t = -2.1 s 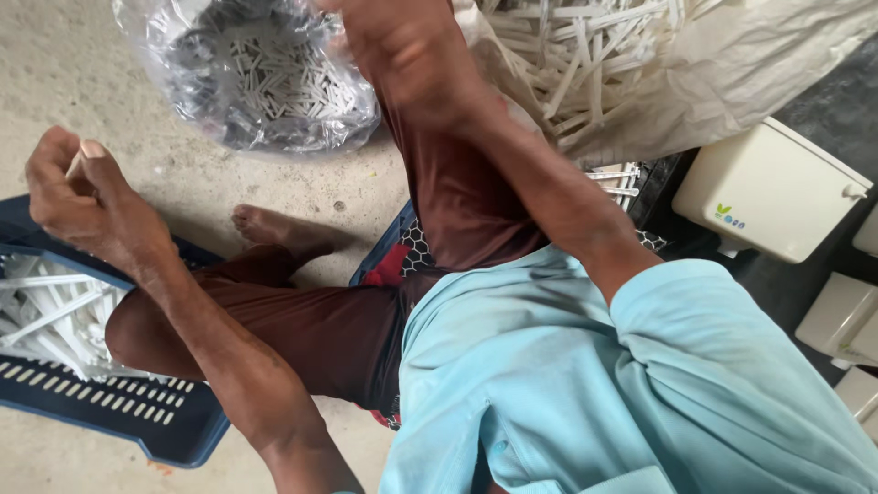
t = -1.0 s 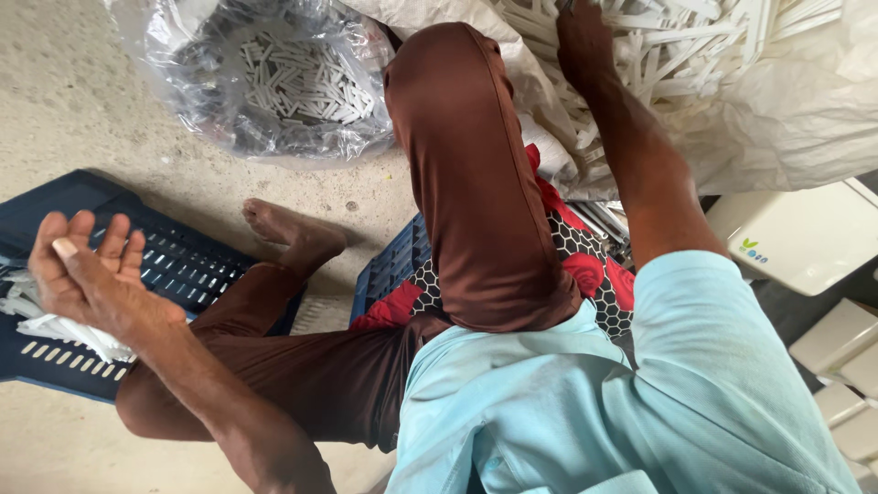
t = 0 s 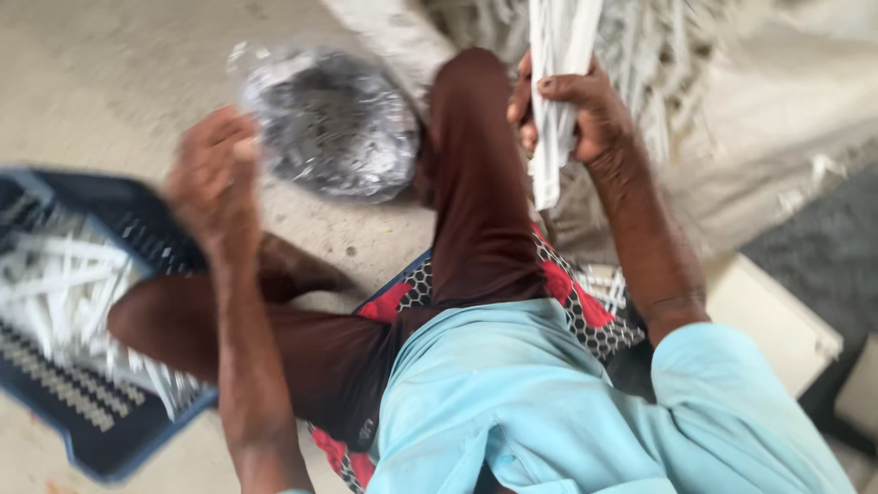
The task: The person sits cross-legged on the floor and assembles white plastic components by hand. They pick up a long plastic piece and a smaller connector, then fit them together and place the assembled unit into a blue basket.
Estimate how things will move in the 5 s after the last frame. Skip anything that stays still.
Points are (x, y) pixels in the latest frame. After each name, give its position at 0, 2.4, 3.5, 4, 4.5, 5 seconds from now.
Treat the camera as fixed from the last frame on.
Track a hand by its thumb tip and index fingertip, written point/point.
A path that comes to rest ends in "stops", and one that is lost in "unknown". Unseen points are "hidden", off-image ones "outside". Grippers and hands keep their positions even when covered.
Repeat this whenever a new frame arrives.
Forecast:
bunch of long white plastic pieces: (557, 62) hidden hidden hidden (171, 163) (257, 172)
handful of small white connectors: hidden hidden (359, 154) (354, 129) (344, 72) (358, 111)

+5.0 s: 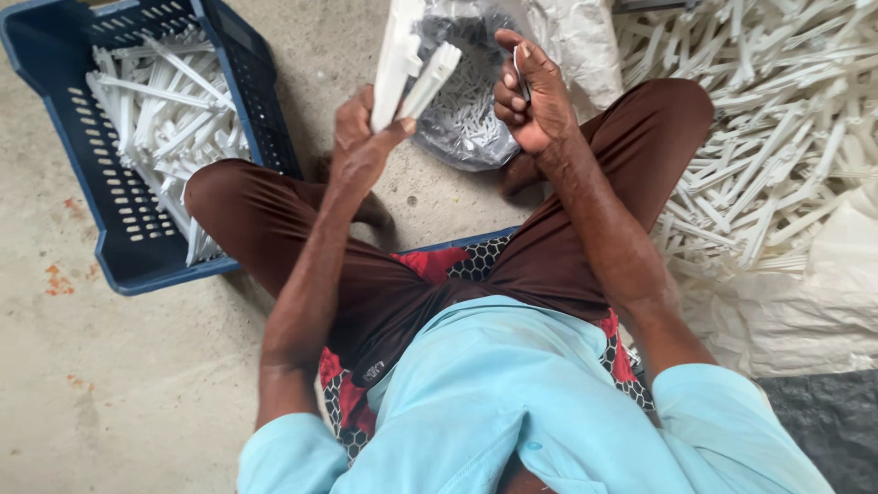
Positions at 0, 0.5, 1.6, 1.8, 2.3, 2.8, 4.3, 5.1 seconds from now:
bunch of long white plastic pieces: (403, 80) (405, 111) (436, 115) (432, 124) (412, 102) (418, 113) (424, 115) (424, 120)
handful of small white connectors: (521, 71) (498, 77) hidden hidden hidden hidden hidden hidden
left hand: (407, 117)/(397, 105) (414, 124)/(416, 118) (450, 148)/(413, 101) (436, 134)/(422, 119) (407, 124)/(407, 113) (414, 133)/(415, 125) (418, 135)/(418, 122) (421, 139)/(420, 122)
right hand: (526, 49)/(504, 41) (501, 65)/(499, 63) (498, 67)/(502, 84) (504, 69)/(507, 87) (532, 55)/(532, 63) (508, 84)/(513, 72) (515, 77)/(524, 87) (519, 86)/(529, 97)

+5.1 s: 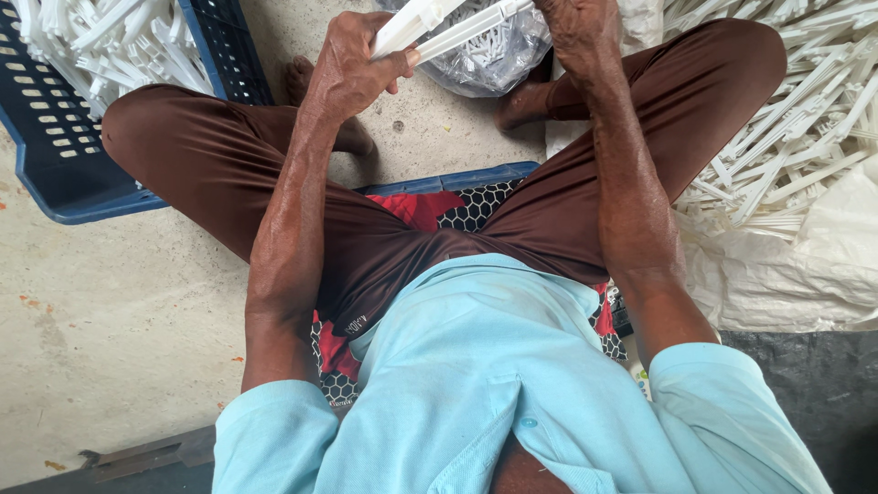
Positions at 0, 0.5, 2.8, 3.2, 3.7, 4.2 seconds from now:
bunch of long white plastic pieces: (417, 30) (412, 29) (300, 16) (397, 30) (390, 23) (396, 20)
left hand: (412, 56)/(411, 32) (412, 53)/(410, 36) (302, 45)/(265, 5) (386, 52)/(380, 34) (391, 44)/(386, 23) (396, 41)/(386, 17)
right hand: outside/(545, 7) outside/(542, 22) outside outside/(523, 32) (519, 2)/(523, 7) (529, 0)/(526, 7)

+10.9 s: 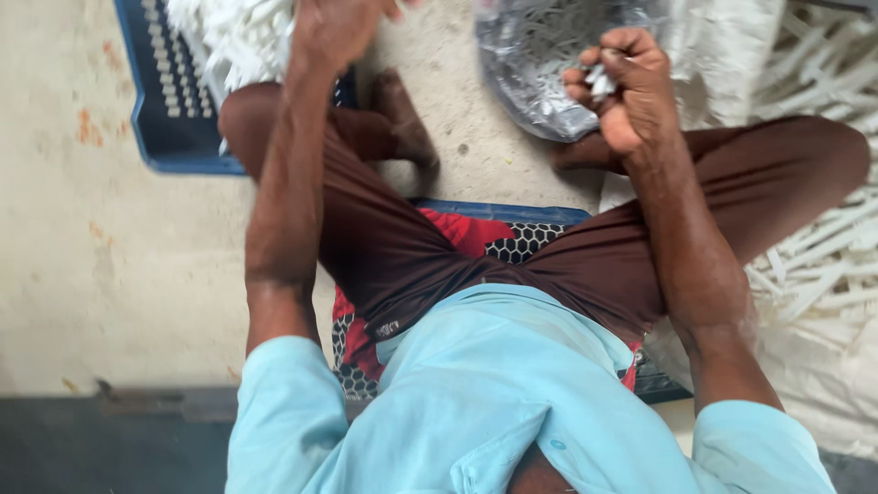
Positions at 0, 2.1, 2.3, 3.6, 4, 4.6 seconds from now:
handful of small white connectors: (599, 80) hidden hidden (628, 88) hidden hidden
right hand: (605, 48)/(609, 42) (611, 49)/(605, 66) unknown

